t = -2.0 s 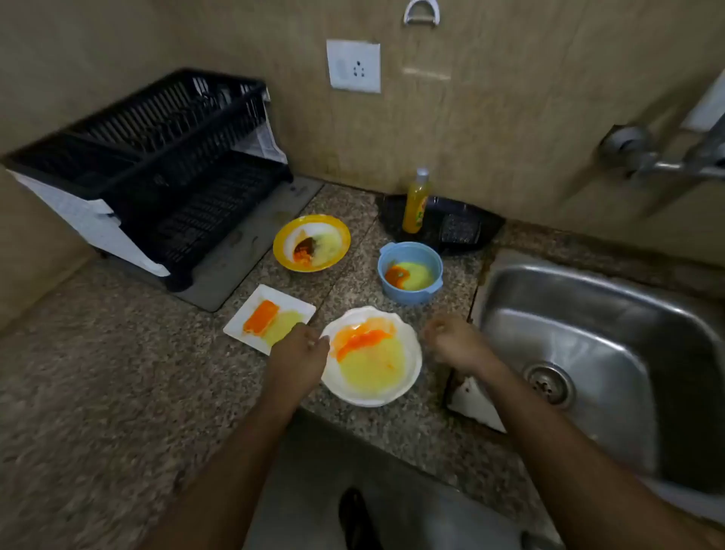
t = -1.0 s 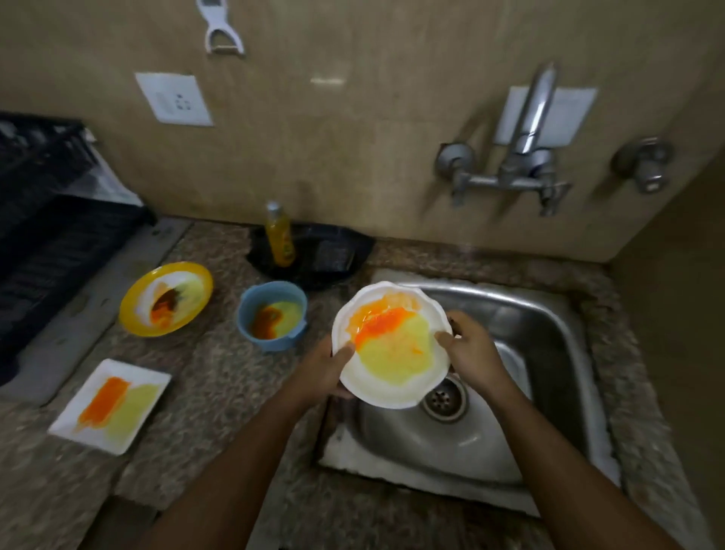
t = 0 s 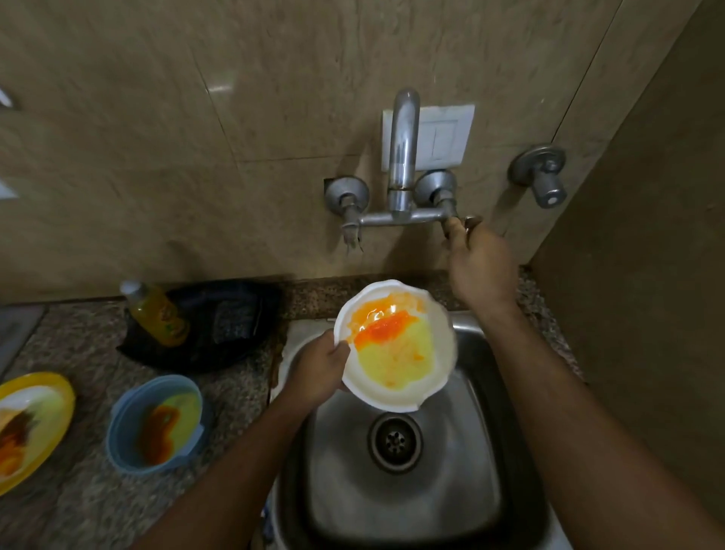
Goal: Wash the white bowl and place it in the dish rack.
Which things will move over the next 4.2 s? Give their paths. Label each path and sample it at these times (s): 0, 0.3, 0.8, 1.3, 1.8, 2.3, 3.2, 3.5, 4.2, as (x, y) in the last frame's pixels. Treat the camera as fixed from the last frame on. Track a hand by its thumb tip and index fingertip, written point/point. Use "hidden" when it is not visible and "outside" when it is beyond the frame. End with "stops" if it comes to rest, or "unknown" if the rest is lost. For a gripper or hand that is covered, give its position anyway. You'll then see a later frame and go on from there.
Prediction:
white scalloped bowl: (395, 345) (399, 353) (396, 357) (405, 360) (391, 357) (395, 343) (395, 360) (380, 349) (386, 327)
left hand: (344, 340)/(355, 340) (346, 345)/(362, 347) (350, 344)/(362, 345) (359, 339)/(369, 348) (349, 332)/(357, 334) (357, 322)/(360, 322) (366, 312)/(371, 317) (355, 304)/(358, 296) (347, 301)/(354, 274)
right hand: (455, 217)/(456, 237) (461, 215)/(451, 237) (426, 321)/(414, 307) (369, 375)/(362, 338) (434, 343)/(426, 321) (433, 344)/(437, 329) (371, 376)/(361, 332) (373, 381)/(377, 334) (400, 380)/(398, 338)

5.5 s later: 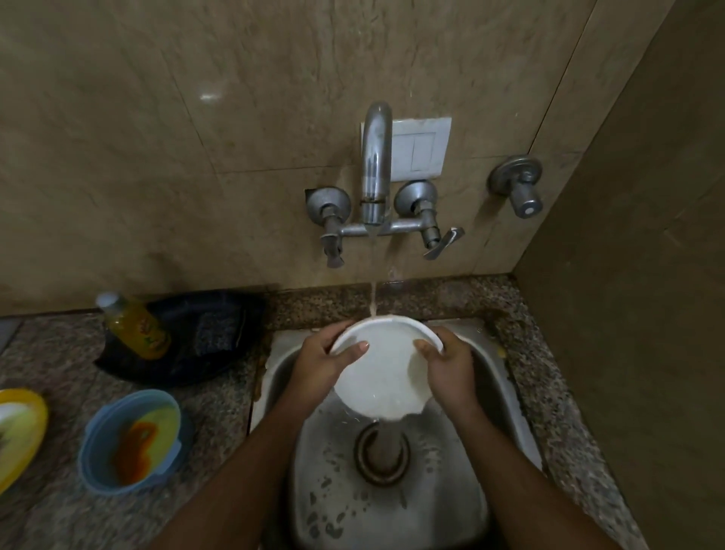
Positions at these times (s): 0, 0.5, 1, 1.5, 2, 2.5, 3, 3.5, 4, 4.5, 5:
white scalloped bowl: (386, 367) (378, 362) (387, 374) (388, 371) (384, 362) (400, 344) (422, 331) (405, 328) (398, 322) (386, 327) (379, 325)
left hand: (368, 341)/(361, 322) (338, 320)/(343, 321) (347, 325)/(356, 337) (344, 327)/(354, 337) (347, 313)/(356, 327) (351, 311)/(366, 317) (373, 302)/(385, 310) (358, 297)/(369, 294) (355, 290)/(368, 288) (353, 295)/(357, 288) (342, 299)/(344, 291)
right hand: (419, 341)/(417, 334) (417, 356)/(429, 315) (354, 379)/(365, 337) (349, 376)/(363, 335) (350, 372)/(361, 328) (347, 363)/(357, 317) (371, 353)/(380, 308) (374, 372)/(372, 324) (376, 401)/(364, 342) (378, 413)/(360, 355) (375, 409)/(363, 356)

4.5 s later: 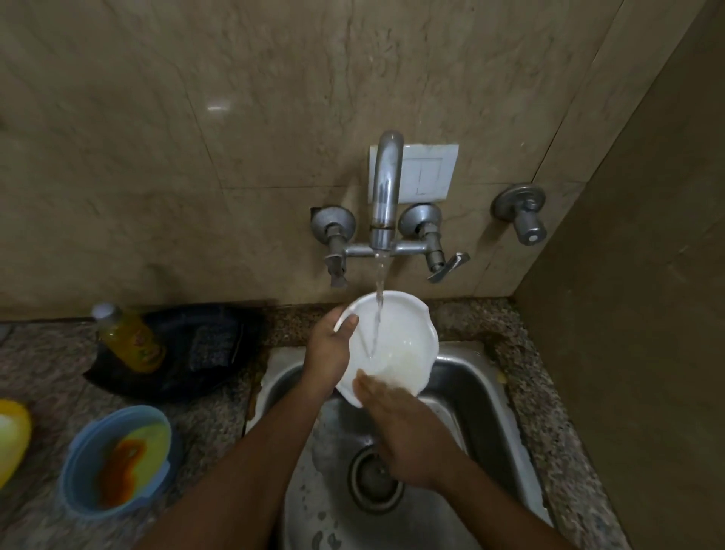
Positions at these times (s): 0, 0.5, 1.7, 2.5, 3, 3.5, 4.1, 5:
white scalloped bowl: (386, 348) (380, 347) (367, 357) (374, 376) (394, 389) (399, 372) (405, 370) (397, 369)
left hand: (354, 315)/(358, 308) (343, 319)/(346, 310) (332, 334)/(328, 323) (336, 352)/(331, 343) (361, 333)/(369, 359) (367, 323)/(378, 333) (378, 364)/(377, 358) (354, 371)/(360, 363)
right hand: (376, 438)/(360, 376) (373, 434)/(363, 378) (362, 391)/(375, 346) (367, 392)/(387, 348) (369, 394)/(367, 348) (416, 386)/(394, 356) (447, 374)/(442, 355) (447, 365)/(440, 345)

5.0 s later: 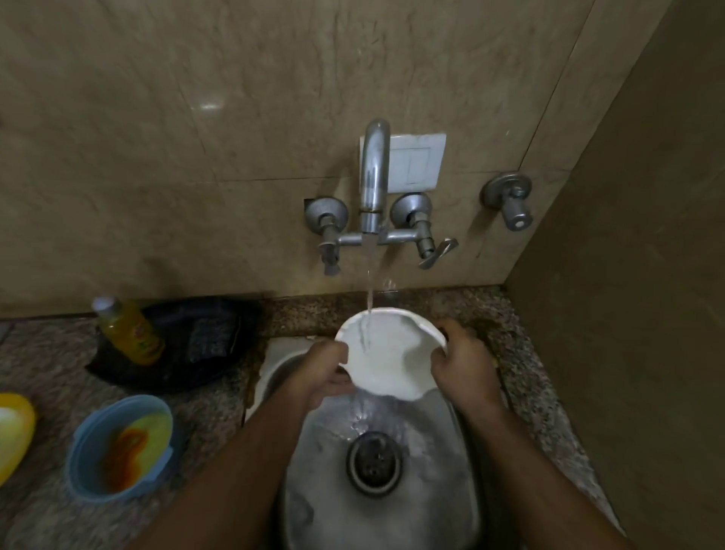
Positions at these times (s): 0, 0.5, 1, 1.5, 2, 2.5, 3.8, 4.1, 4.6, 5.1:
white scalloped bowl: (391, 354) (378, 355) (363, 347) (362, 371) (358, 365) (358, 367) (342, 359) (352, 363) (339, 364) (328, 343)
left hand: (349, 357)/(355, 350) (347, 330)/(354, 333) (314, 315)/(326, 324) (323, 308)/(339, 329) (312, 315)/(327, 335) (340, 291)/(344, 321) (291, 342)/(308, 340) (296, 309)/(312, 327) (285, 344)/(302, 342) (279, 343)/(293, 337)
right hand: (438, 348)/(432, 330) (412, 383)/(416, 345) (364, 354)/(381, 307) (372, 312)/(363, 300) (380, 306)/(370, 309) (366, 298)/(359, 327) (380, 318)/(373, 309) (367, 292)/(370, 319) (379, 316)/(372, 310) (365, 323)/(368, 296)

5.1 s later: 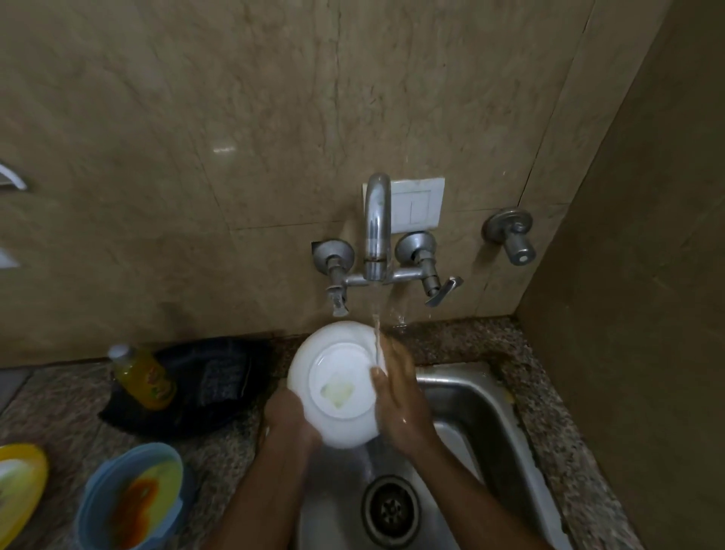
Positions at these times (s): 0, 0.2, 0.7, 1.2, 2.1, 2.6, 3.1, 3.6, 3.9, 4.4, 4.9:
white scalloped bowl: (339, 383) (354, 383) (358, 385) (363, 381) (387, 378) (389, 369) (350, 385) (359, 383) (382, 389) (391, 410) (400, 404)
left hand: (289, 383)/(304, 377) (316, 379)/(333, 375) (331, 356)/(349, 363) (345, 347)/(356, 358) (376, 340)/(387, 346) (353, 341)/(373, 340) (300, 383)/(317, 375) (310, 373)/(328, 366) (324, 364)/(343, 367) (354, 405)/(354, 401) (362, 403)/(365, 384)
right hand: (375, 363)/(377, 335) (396, 333)/(383, 344) (345, 388)/(358, 341) (361, 399)/(361, 355) (401, 351)/(402, 324) (430, 363)/(414, 364) (392, 377)/(383, 365) (411, 388)/(400, 376) (435, 369)/(403, 389) (426, 416)/(412, 369) (444, 385)/(427, 361)

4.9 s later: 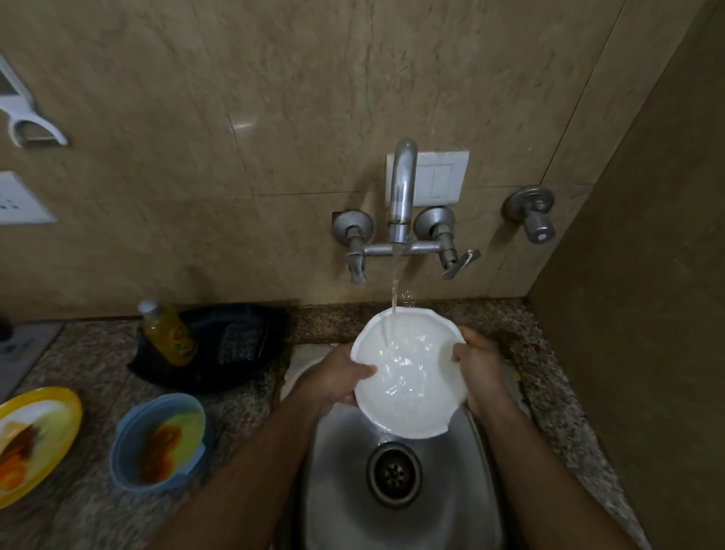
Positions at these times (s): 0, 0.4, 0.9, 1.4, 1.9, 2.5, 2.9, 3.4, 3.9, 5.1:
white scalloped bowl: (410, 372) (416, 356) (380, 374) (372, 378) (381, 348) (366, 371) (374, 360) (375, 373) (355, 395) outside
left hand: (373, 368)/(377, 352) (380, 358)/(376, 339) (332, 358)/(341, 336) (333, 376)/(330, 330) (308, 347)/(320, 316) (301, 373)/(306, 345) (303, 375)/(308, 338) (310, 389)/(313, 349) (299, 405)/(299, 379) outside
right hand: (453, 356)/(438, 333) (450, 259)/(450, 263) (452, 295)/(451, 281) (428, 361)/(418, 345) (446, 351)/(438, 324) (430, 379)/(419, 358) (441, 380)/(429, 336) (434, 385)/(419, 352) (414, 395)/(396, 367) outside

